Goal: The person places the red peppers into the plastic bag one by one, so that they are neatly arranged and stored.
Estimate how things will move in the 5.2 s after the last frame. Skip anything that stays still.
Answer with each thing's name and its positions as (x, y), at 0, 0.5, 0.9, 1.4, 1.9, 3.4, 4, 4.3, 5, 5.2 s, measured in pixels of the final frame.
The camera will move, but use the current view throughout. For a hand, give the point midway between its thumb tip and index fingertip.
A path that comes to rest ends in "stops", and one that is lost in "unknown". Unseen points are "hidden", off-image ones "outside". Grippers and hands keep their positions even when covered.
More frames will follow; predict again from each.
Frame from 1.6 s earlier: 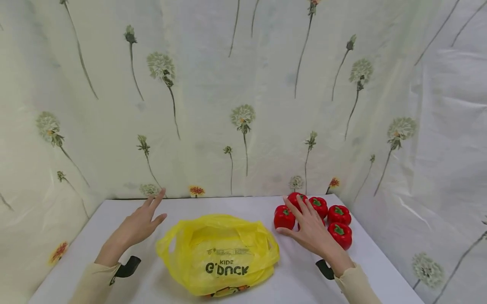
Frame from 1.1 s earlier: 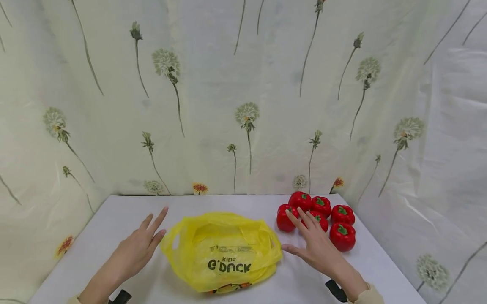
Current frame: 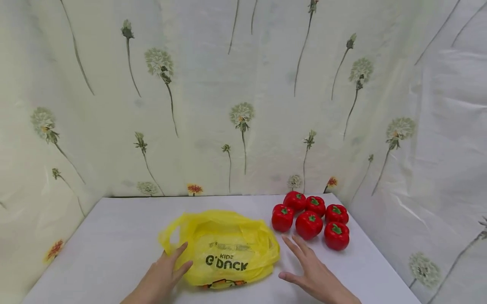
left hand: (202, 250) (198, 242) (199, 240) (195, 243) stops
right hand: (287, 250) (288, 246) (294, 234) (292, 221) (294, 218) stops

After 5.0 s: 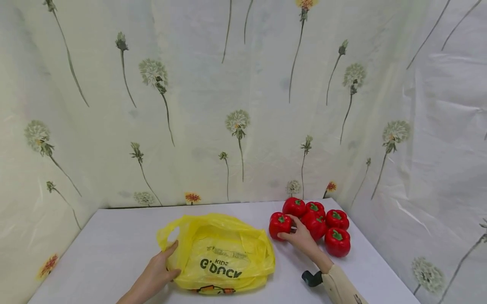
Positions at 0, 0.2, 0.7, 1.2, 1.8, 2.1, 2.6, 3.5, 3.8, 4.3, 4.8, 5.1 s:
red bell pepper: (280, 225) (280, 226) (279, 222) (278, 220) (275, 219) (267, 222) (262, 221) (239, 217) (229, 214) (218, 218) (207, 228) (203, 234)
right hand: (291, 222) (291, 222) (291, 218) (290, 216) (287, 215) (280, 218) (273, 218) (250, 212) (242, 209) (230, 213) (220, 223) (217, 227)

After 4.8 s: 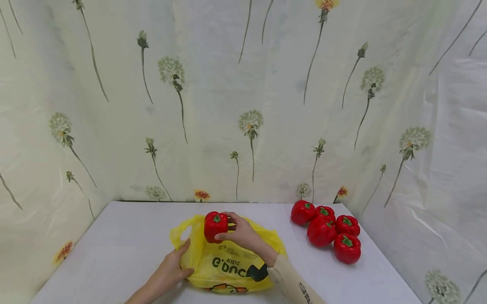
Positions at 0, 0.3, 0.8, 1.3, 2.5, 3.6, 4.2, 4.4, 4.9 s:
right hand: (229, 222) (226, 226) (223, 227) (223, 228) (227, 230) (242, 235) (259, 244) (269, 244) (299, 239)

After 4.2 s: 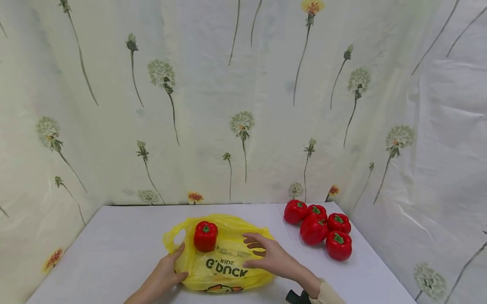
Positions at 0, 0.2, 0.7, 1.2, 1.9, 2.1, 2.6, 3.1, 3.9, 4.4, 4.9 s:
right hand: (252, 243) (262, 243) (292, 238) (315, 232) (336, 223) (342, 222) (353, 226) (349, 234) stops

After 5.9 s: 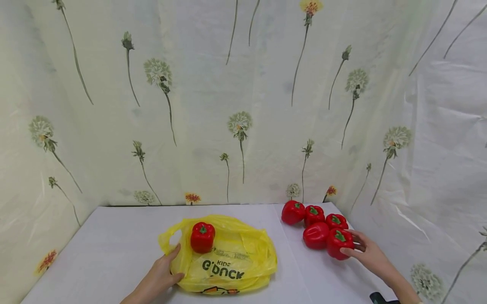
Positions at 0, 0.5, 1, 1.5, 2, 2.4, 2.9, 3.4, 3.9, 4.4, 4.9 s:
red bell pepper: (340, 244) (333, 239) (314, 232) (285, 227) (258, 230) (243, 231) (233, 233) (228, 237) (226, 239) stops
right hand: (348, 236) (341, 231) (324, 225) (297, 220) (270, 224) (256, 225) (246, 225) (241, 229) stops

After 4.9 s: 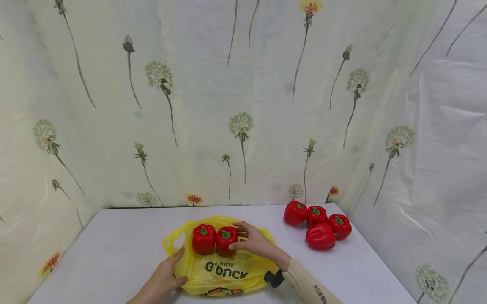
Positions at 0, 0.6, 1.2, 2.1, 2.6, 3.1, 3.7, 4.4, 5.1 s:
right hand: (241, 231) (246, 228) (256, 225) (278, 225) (297, 222) (323, 217) (338, 216) (340, 226) (332, 229)

